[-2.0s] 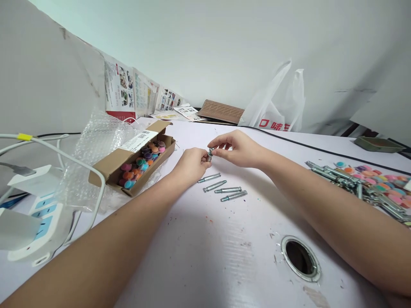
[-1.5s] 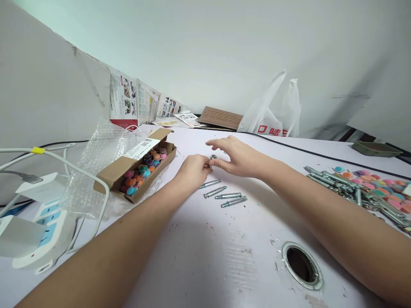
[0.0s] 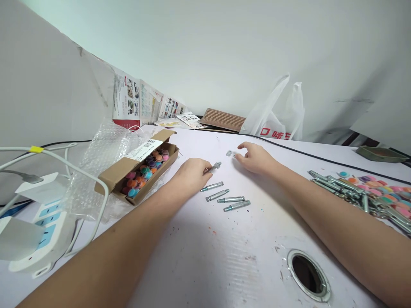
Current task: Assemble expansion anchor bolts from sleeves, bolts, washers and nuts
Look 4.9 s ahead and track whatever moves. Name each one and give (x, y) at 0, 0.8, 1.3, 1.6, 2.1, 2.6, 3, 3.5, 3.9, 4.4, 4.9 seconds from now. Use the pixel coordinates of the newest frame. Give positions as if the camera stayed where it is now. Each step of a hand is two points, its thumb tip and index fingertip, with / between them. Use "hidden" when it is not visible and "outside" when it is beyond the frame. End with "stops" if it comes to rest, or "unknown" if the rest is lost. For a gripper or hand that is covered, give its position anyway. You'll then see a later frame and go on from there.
silver expansion anchor bolt: (212, 187) (213, 186) (210, 177) (216, 172) (205, 166) (210, 167) (210, 170) (212, 173) (212, 173) (214, 165) (216, 156)
small silver hex nut: (234, 155) (229, 156) (225, 157) (217, 163) (218, 153) (215, 164) (213, 170) (217, 173) (220, 167) (223, 161) (226, 155)
left hand: (211, 174)/(211, 177) (211, 191)/(205, 188) (206, 171)/(205, 175) (215, 166)/(215, 168) (212, 151)/(213, 154) (208, 161)/(214, 159) (205, 164)/(210, 164) (207, 167)/(211, 166) (208, 170)/(211, 166) (208, 170)/(212, 167) (213, 151)/(210, 169)
right hand: (235, 156)/(237, 152) (231, 159)/(234, 162) (223, 162)/(223, 162) (219, 168)/(212, 167) (220, 154)/(215, 154) (216, 166)/(207, 165) (217, 172)/(210, 172) (214, 165)/(220, 181) (220, 177)/(210, 174) (216, 174)/(215, 178) (226, 157)/(225, 159)

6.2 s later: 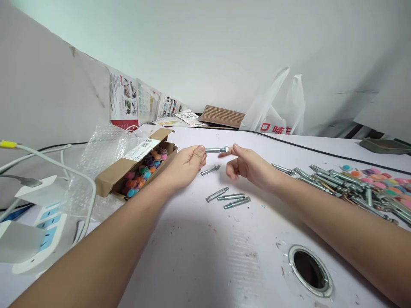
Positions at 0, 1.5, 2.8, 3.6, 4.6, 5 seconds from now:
silver expansion anchor bolt: hidden (213, 154) (215, 158) (216, 159) (209, 167) (210, 168)
small silver hex nut: (227, 150) (225, 154) (226, 159) (225, 161) (213, 166) (213, 165)
right hand: (231, 144)/(225, 170) (223, 158)/(221, 154) (235, 148)/(224, 169) (227, 154)/(224, 167) (224, 197)/(224, 196) (231, 176)/(234, 178)

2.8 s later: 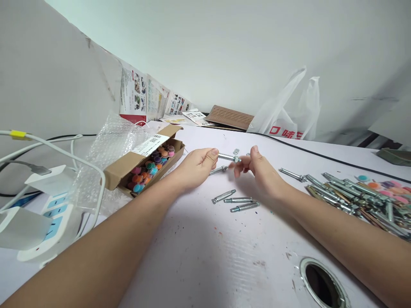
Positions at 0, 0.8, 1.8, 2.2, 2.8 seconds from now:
silver expansion anchor bolt: (226, 157) (226, 158) (216, 167) stops
silver expansion anchor bolt: (224, 196) (224, 196) (224, 195) (227, 194) (236, 174)
small silver hex nut: (236, 159) (235, 161) (221, 166) stops
left hand: (221, 148)/(210, 168) (222, 150)/(211, 169) (209, 169)/(209, 172) (218, 196)/(216, 193) (234, 179)/(228, 186)
right hand: (247, 148)/(233, 170) (239, 154)/(234, 168) (232, 199)/(231, 198) (240, 178)/(242, 180) (248, 155)/(249, 158)

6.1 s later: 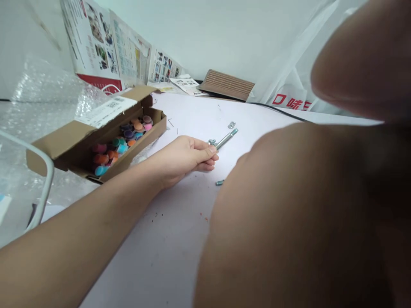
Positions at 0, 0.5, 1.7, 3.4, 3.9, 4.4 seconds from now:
silver expansion anchor bolt: hidden hidden (231, 129) (222, 131) (223, 129) (223, 126)
small silver hex nut: hidden hidden (247, 112) (239, 127) (241, 126) (243, 125)

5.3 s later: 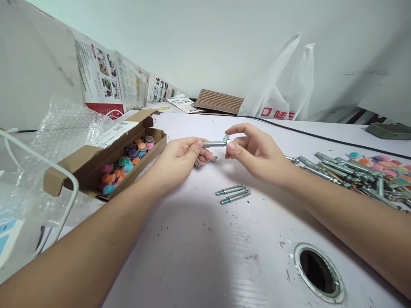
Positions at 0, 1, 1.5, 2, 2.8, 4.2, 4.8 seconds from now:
silver expansion anchor bolt: (215, 144) (211, 141) (212, 144) (224, 156) (216, 150) (199, 154) hidden
silver expansion anchor bolt: (231, 190) (231, 190) (231, 190) (231, 190) (231, 190) (228, 188) (204, 158)
small silver hex nut: (228, 143) (222, 141) (225, 148) (238, 157) (227, 152) (205, 151) hidden
left hand: (210, 140)/(212, 152) (204, 134)/(210, 152) (208, 134)/(213, 153) (214, 159)/(220, 149) (212, 152)/(213, 147) (226, 189)/(219, 190) (211, 157)/(207, 153)
right hand: (230, 141)/(225, 149) (227, 148)/(225, 149) (219, 153)/(223, 160) (231, 153)/(255, 162) (223, 144)/(227, 160) (227, 146)/(231, 146) (223, 145)/(222, 139)

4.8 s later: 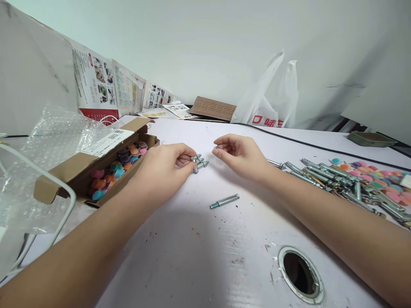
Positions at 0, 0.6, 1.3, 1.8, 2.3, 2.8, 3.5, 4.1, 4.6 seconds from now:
silver expansion anchor bolt: (195, 164) (198, 162) (197, 168) (202, 163) (202, 158) (204, 161) (202, 158) (199, 155) (201, 155)
small silver hex nut: (216, 148) (202, 161) (207, 166) (213, 160) (211, 155) (214, 158) (213, 155) (209, 151) (210, 151)
left hand: (201, 163)/(198, 159) (206, 170)/(206, 165) (195, 173)/(202, 173) (195, 169)/(200, 167) (194, 166)/(198, 164) (195, 166)/(198, 164) (192, 162)/(198, 160) (191, 160)/(196, 158) (194, 162)/(199, 160)
right hand: (213, 151)/(213, 146) (209, 164)/(197, 165) (208, 166)/(212, 164) (212, 159)/(215, 165) (224, 149)/(220, 174) (215, 158)/(215, 152) (224, 151)/(214, 169) (229, 144)/(229, 173) (227, 143)/(212, 150)

